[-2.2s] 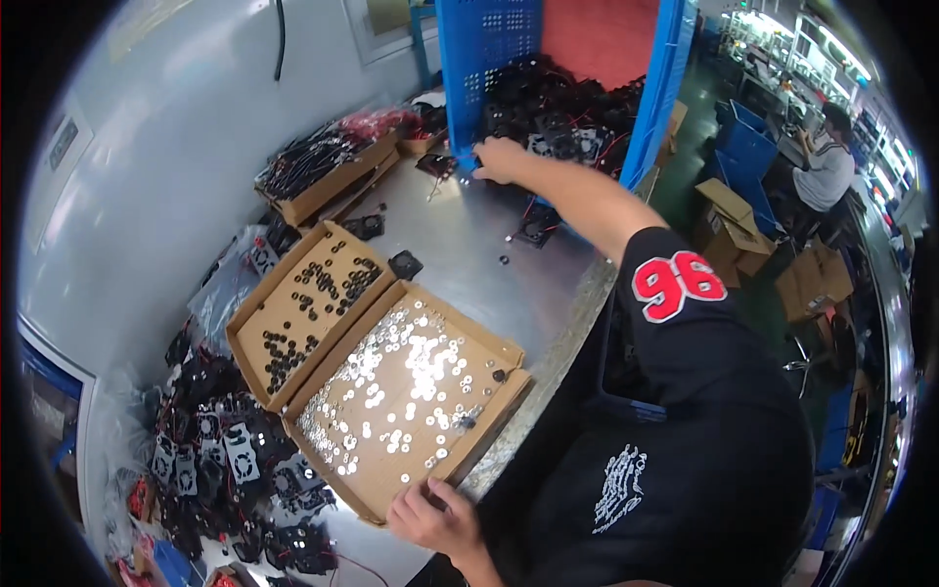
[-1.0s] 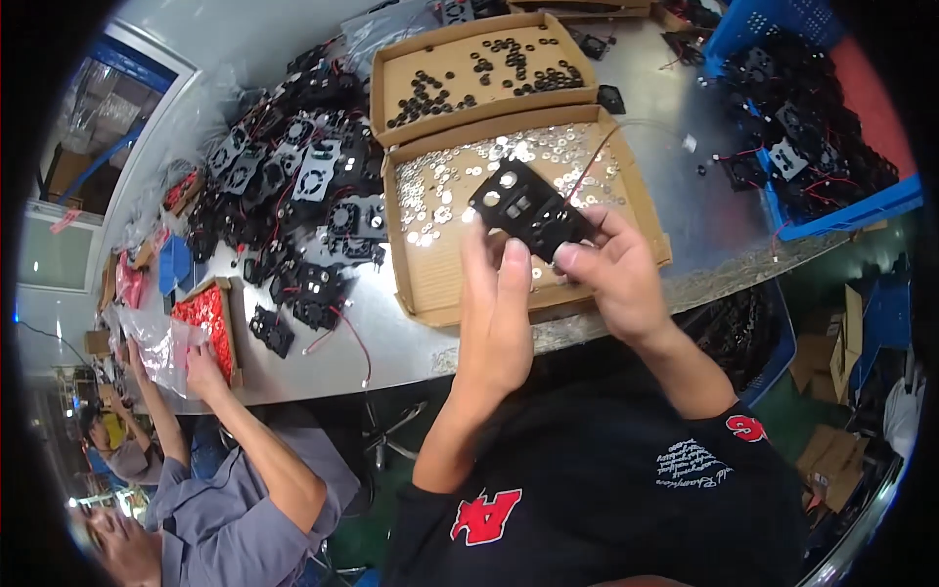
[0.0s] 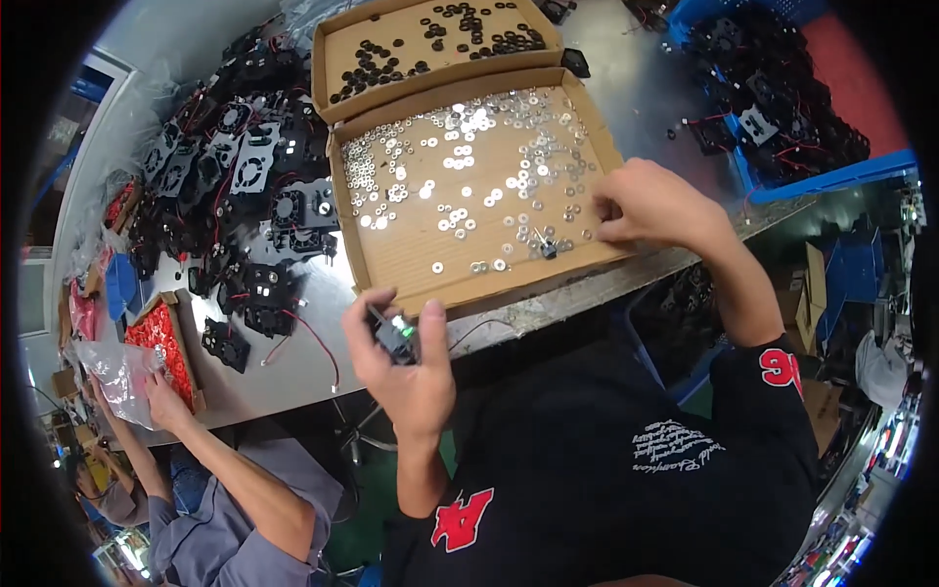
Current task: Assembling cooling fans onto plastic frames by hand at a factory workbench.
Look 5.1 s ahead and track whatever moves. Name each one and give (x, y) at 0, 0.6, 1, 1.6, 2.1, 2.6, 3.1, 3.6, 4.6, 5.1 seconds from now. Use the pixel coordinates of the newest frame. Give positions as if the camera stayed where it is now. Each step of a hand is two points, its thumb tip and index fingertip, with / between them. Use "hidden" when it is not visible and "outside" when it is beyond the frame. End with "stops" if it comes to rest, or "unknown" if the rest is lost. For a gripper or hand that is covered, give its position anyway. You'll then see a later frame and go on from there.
black plastic fan frame with red wire: (396, 338) (420, 346) (421, 356) (449, 346) (452, 330) (440, 344) (458, 330) (421, 350) (499, 319) (484, 344)
left hand: (433, 303)/(392, 291) (441, 347)/(417, 303) (447, 334)/(426, 322) (479, 325)/(459, 311) (491, 316)/(471, 296) (478, 328)/(458, 309) (491, 314)/(476, 296) (456, 333)/(433, 308) (536, 294)/(526, 281) (526, 324)/(511, 301)
right hand: (617, 227)/(614, 207) (420, 44)/(421, 36) (409, 64)/(412, 58) (386, 78)/(390, 71) (401, 68)/(393, 60) (404, 53)/(396, 50) (415, 56)/(413, 50) (367, 60)/(361, 60) (568, 305)/(567, 284) (559, 320)/(552, 290)

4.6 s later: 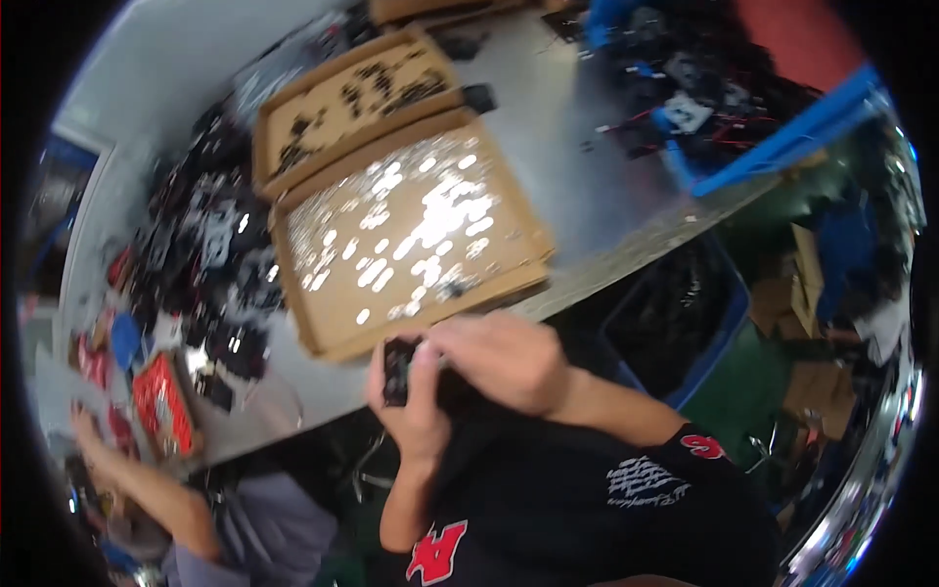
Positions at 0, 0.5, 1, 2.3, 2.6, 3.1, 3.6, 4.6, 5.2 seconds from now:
black plastic fan frame with red wire: (398, 370) (388, 392) (391, 377) (380, 370) (385, 360) (375, 367) (372, 373) (404, 341) (399, 331)
screw with black knob: hidden (425, 360) (434, 368) (380, 372) (385, 367) (377, 377) (372, 382) (408, 344) (393, 342)
left hand: (427, 346)/(423, 334) (419, 373)/(408, 354) (430, 376)/(435, 364) (405, 371)/(375, 337) (403, 363)/(363, 329) (378, 354)/(343, 322) (377, 363)/(343, 327) (406, 361)/(366, 320) (392, 352)/(352, 278)
right hand: (455, 353)/(443, 336) (448, 368)/(434, 342) (445, 373)/(421, 352) (406, 373)/(391, 355) (412, 364)/(395, 348) (362, 92)/(365, 86) (382, 109)/(387, 100) (420, 354)/(393, 329) (421, 352)/(411, 304)

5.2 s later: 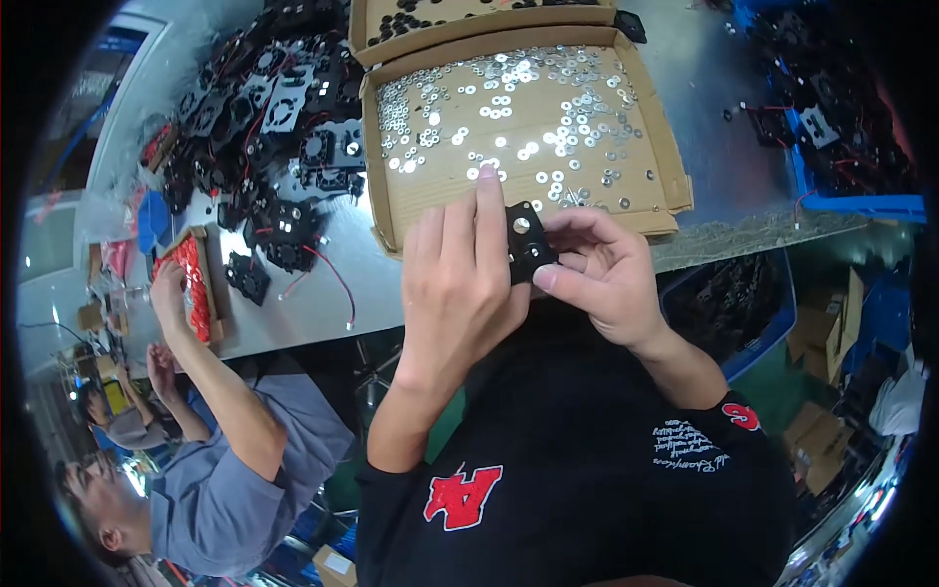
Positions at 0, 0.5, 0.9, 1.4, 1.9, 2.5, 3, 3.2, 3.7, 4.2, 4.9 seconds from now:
black plastic fan frame with red wire: (527, 244) (507, 250) (509, 252) (526, 245) (533, 241) (535, 233) (541, 242) (537, 242) (548, 242) stops
screw with black knob: (516, 255) (507, 260) (510, 261) (523, 251) (533, 247) (537, 247) (541, 248) (538, 248) (550, 246) (544, 245) (552, 248)
black ring washer: (519, 257) (510, 260) (511, 261) (524, 251) (533, 247) (537, 248) (541, 249) (539, 250) (551, 248) (544, 246) hidden
silver flat washer: hidden hidden hidden (592, 101) (586, 149) (517, 243) (541, 248) (538, 248) (550, 246) (544, 245) (552, 248)
small metal nut: hidden hidden hidden hidden hidden hidden hidden hidden hidden (459, 85) (554, 244)
left hand: (504, 264)/(492, 169) (513, 276)/(486, 186) (512, 254)/(485, 196) (525, 272)/(494, 216) (530, 268)/(499, 234) (534, 265)/(504, 235) (545, 269)/(508, 237) (537, 264)/(508, 229) (554, 269)/(516, 235) (549, 263)/(512, 230) (522, 248)/(500, 203)
right hand: (548, 274)/(546, 217) (535, 285)/(536, 234) (610, 142)/(606, 127) (605, 100)/(609, 91) (598, 154)/(591, 139) (548, 253)/(524, 241) (578, 214)/(566, 196) (564, 93)/(564, 83) (450, 88)/(445, 79) (466, 90)/(473, 82) (570, 239)/(552, 224)

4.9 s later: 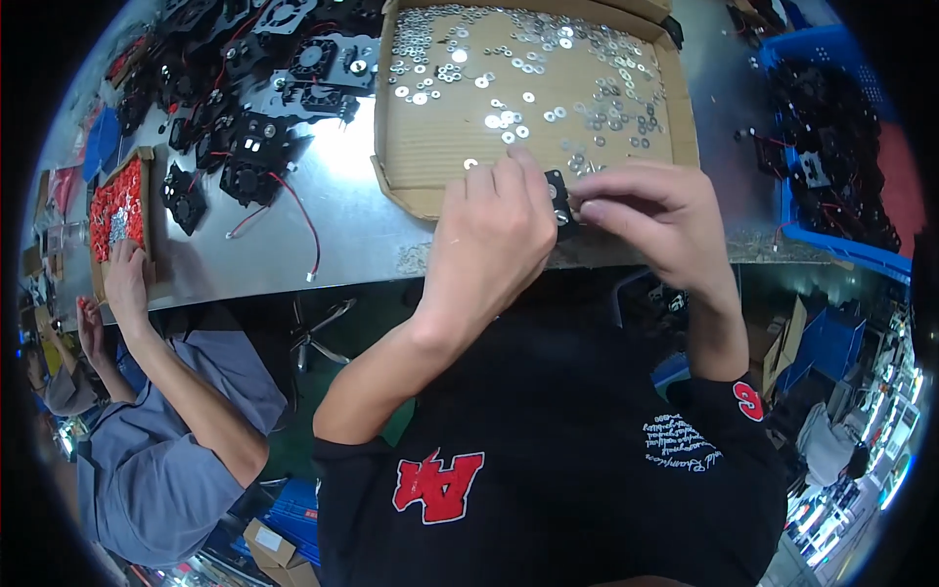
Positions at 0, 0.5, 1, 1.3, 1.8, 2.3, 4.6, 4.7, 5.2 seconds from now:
black plastic fan frame with red wire: (558, 203) (539, 194) (539, 187) (539, 183) (541, 187) (544, 196) (445, 203) (445, 201) (440, 191)
screw with black knob: (560, 216) hidden hidden hidden (546, 211) (546, 210) (449, 205) (449, 199) (438, 182)
black ring washer: hidden hidden hidden hidden hidden hidden (445, 210) (444, 204) (439, 185)
silver flat washer: (560, 216) hidden hidden hidden (546, 211) (546, 209) (446, 206) (446, 199) (441, 182)
small metal nut: (577, 210) (549, 216) (545, 216) (544, 212) hidden hidden hidden hidden hidden
left hand: (526, 210)/(514, 157) (513, 209)/(503, 153) (510, 206)/(502, 152) (512, 219)/(505, 155) (513, 216)/(504, 162) (512, 224)/(505, 164) (467, 200)/(456, 154) (469, 197)/(455, 158) (476, 193)/(432, 163)
right hand: (596, 207)/(578, 189) (566, 224)/(557, 205) (567, 220)/(557, 204) (563, 223)/(559, 200) (563, 233)/(557, 194) (564, 225)/(577, 202) (635, 300)/(634, 288) (617, 292)/(617, 281) (593, 264)/(596, 252)

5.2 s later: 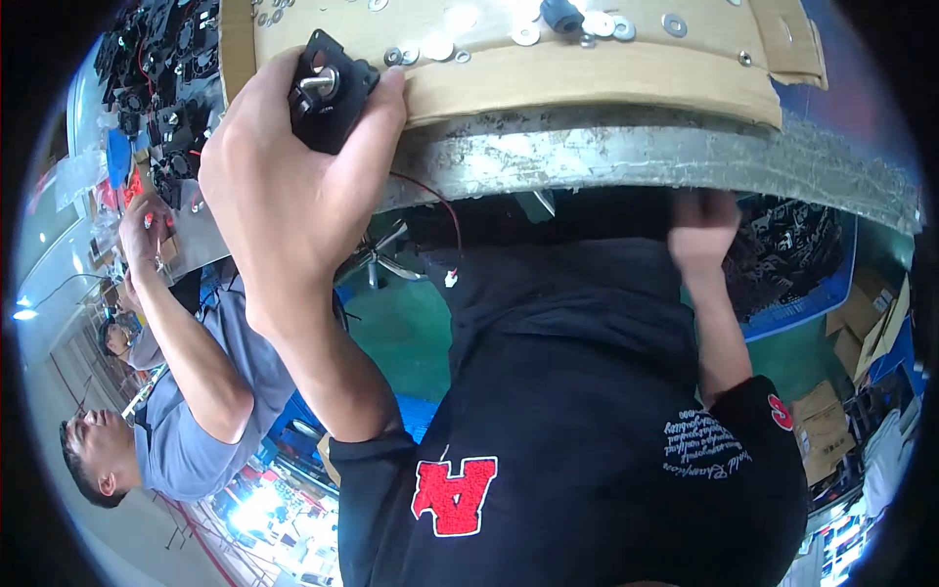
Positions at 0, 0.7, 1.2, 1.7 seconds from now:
black plastic fan frame with red wire: (330, 95) (348, 87) (411, 53) (495, 30)
screw with black knob: (323, 84) (345, 86) (411, 53) (496, 37)
black ring washer: (326, 88) (372, 68) (411, 55) (497, 39)
silver flat washer: (327, 82) (346, 84) (411, 50) (496, 35)
left hand: (386, 80)/(319, 61) (401, 81)/(332, 52) (443, 73)/(367, 17) (499, 71)/(426, 28)
right hand: (676, 176)/(680, 159) (489, 223)/(493, 208) (669, 273)/(666, 244) outside

